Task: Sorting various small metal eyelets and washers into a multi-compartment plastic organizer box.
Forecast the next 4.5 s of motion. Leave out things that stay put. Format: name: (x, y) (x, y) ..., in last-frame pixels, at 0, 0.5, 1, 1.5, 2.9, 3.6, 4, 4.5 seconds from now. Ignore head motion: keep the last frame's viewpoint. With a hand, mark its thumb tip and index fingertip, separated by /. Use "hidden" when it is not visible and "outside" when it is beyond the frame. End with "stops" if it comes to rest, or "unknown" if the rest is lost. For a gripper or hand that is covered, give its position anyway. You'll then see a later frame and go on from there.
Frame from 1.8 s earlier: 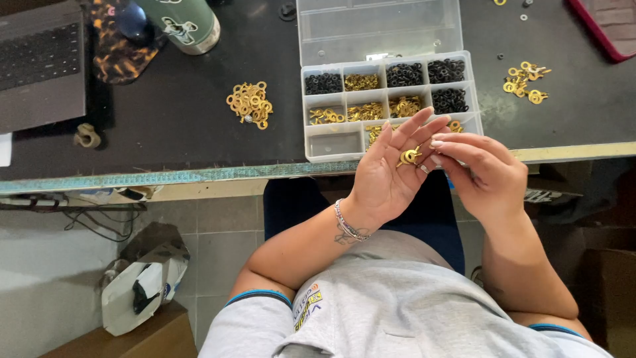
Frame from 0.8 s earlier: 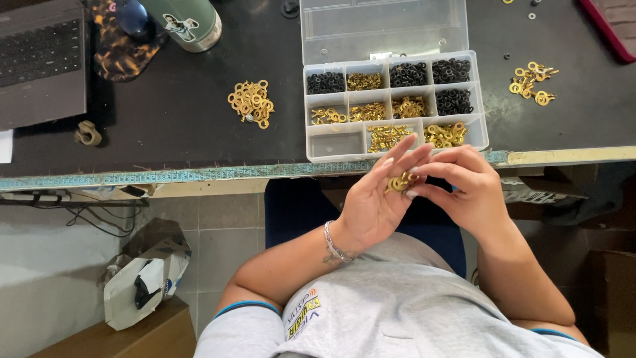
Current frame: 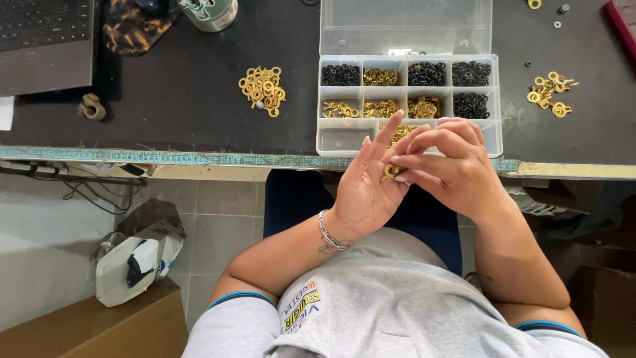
left hand: (370, 138)/(401, 114) (371, 134)/(407, 113) (394, 151)/(410, 127) (284, 90)/(297, 66) (257, 61)/(265, 68) (245, 57)/(243, 51) (240, 61)/(226, 41) (241, 66)/(219, 52)
right hand: (401, 170)/(396, 160) (398, 172)/(397, 159) (399, 169)/(398, 160) (424, 166)/(433, 136) (537, 102)/(553, 83) (590, 97)/(576, 93) (559, 95)/(558, 89) (536, 97)/(553, 79)

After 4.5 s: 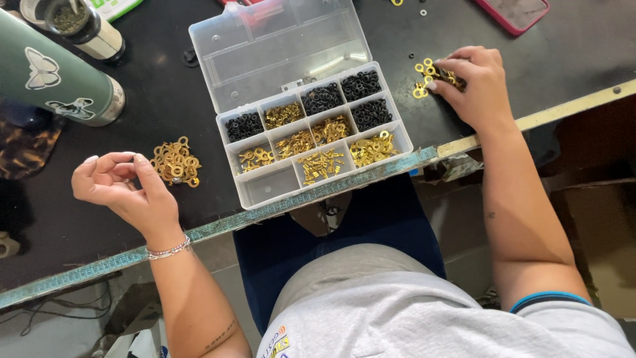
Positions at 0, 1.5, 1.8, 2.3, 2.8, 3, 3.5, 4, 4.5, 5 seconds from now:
brass ring terminal: hidden (412, 70) (424, 72) (432, 84) (317, 184) hidden hidden hidden hidden hidden
left hand: (132, 162)/(99, 162) (135, 161)/(105, 160) (134, 162)/(105, 159) (226, 166)/(231, 161) (305, 193)/(307, 190) (166, 176)/(171, 180) (159, 162)/(152, 163) (229, 96)/(220, 90) (252, 74)/(244, 61) (257, 79)/(253, 67)
right hand: (432, 83)/(439, 64) (427, 71)/(422, 70) (427, 73)/(425, 73) (432, 80)/(432, 84) (343, 186)/(339, 181) (379, 148)/(380, 141) (444, 103)/(452, 84) (451, 93)/(454, 77) (480, 61)/(476, 54) (463, 76)/(464, 65)

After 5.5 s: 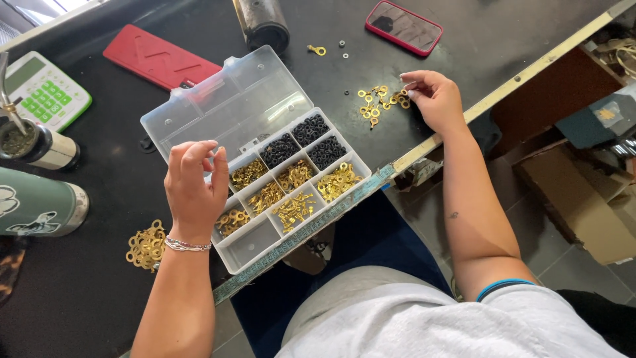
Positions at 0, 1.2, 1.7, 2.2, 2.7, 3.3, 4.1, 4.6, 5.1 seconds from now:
shiny wide brass ring terminal: hidden hidden hidden hidden hidden hidden hidden (407, 101) (459, 49)
right hand: (410, 94)/(403, 75) (404, 106)/(408, 102) (407, 103)/(410, 99) (406, 103)/(410, 102) (407, 101)/(409, 101) (408, 102)/(407, 100) (409, 102)/(407, 99) (412, 100)/(409, 97) (461, 51)/(466, 44)

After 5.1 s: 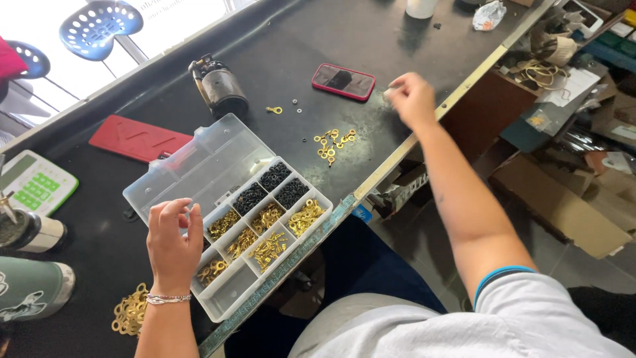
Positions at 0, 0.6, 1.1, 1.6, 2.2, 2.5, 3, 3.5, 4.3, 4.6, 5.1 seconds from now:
shiny wide brass ring terminal: (387, 92) (407, 84) (405, 83) (404, 84) (373, 111) (353, 128) (312, 163) (232, 232) (233, 219) (228, 220) (222, 215)
left hand: (196, 209)/(188, 200) (193, 211)/(185, 201) (178, 208)/(168, 200) (182, 208)/(173, 200) (186, 210)/(176, 200) (183, 207)/(173, 197) (189, 207)/(176, 197) (245, 239)/(240, 214) (227, 223)/(231, 219) (225, 221)/(228, 218) (218, 218)/(219, 215)
right hand: (389, 94)/(391, 88) (411, 84)/(418, 82) (409, 83)/(417, 80) (405, 84)/(412, 80) outside (413, 34)/(400, 38) (318, 165)/(316, 161) (236, 230)/(234, 224) (266, 224)/(255, 217) (321, 165)/(320, 134) (327, 175)/(323, 145)

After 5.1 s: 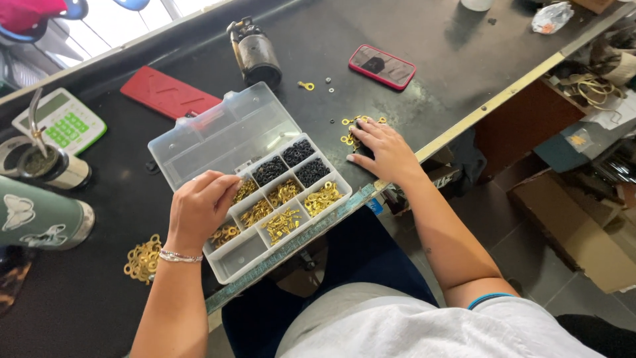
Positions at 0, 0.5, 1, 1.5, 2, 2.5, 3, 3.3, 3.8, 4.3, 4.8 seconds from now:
shiny wide brass ring terminal: (241, 182) (241, 182) (160, 221) (137, 263) (144, 261) stops
small brass ring terminal: hidden hidden hidden hidden hidden hidden (372, 132) (370, 137) (367, 141) (360, 141) (278, 185)
left hand: (237, 184)/(239, 182) (237, 186)/(238, 183) (156, 225)/(154, 221) (136, 270)/(134, 264) (106, 279)/(94, 264) (119, 275)/(102, 261) (123, 276)/(110, 263) (124, 275)/(111, 263) (123, 274)/(114, 262) stops
right hand: (350, 160)/(350, 129) (349, 161)/(350, 129) (347, 157)/(343, 133) (349, 157)/(348, 129) (353, 150)/(373, 116) (351, 153)/(377, 108) (374, 142)/(372, 126) (372, 143)/(366, 133) (371, 138)/(371, 135) (364, 139)/(363, 136) (281, 182)/(276, 184)

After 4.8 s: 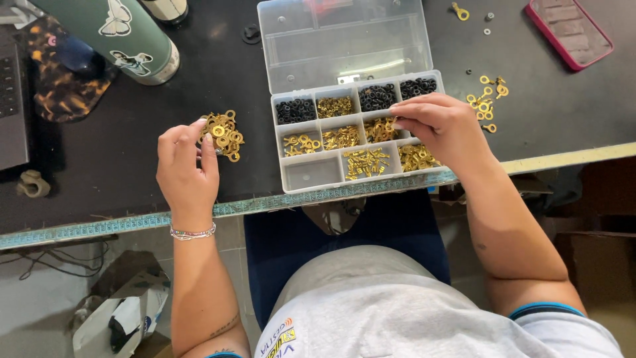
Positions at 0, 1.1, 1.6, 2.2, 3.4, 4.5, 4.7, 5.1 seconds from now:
small brass ring terminal: hidden hidden (497, 105) (518, 103) (399, 119) hidden hidden hidden
left hand: (203, 136)/(202, 122) (211, 139)/(211, 124) (214, 139)/(215, 127) (214, 141)/(216, 130) (343, 161)/(347, 149) (214, 141)/(210, 133) (223, 141)/(214, 132) (221, 144)/(212, 128)
right hand: (398, 117)/(392, 116) (477, 108)/(519, 68) (498, 107)/(502, 100) (519, 103)/(522, 101) (404, 120)/(400, 113) (485, 145)/(515, 109) (495, 138)/(510, 116) (505, 126)/(511, 123)

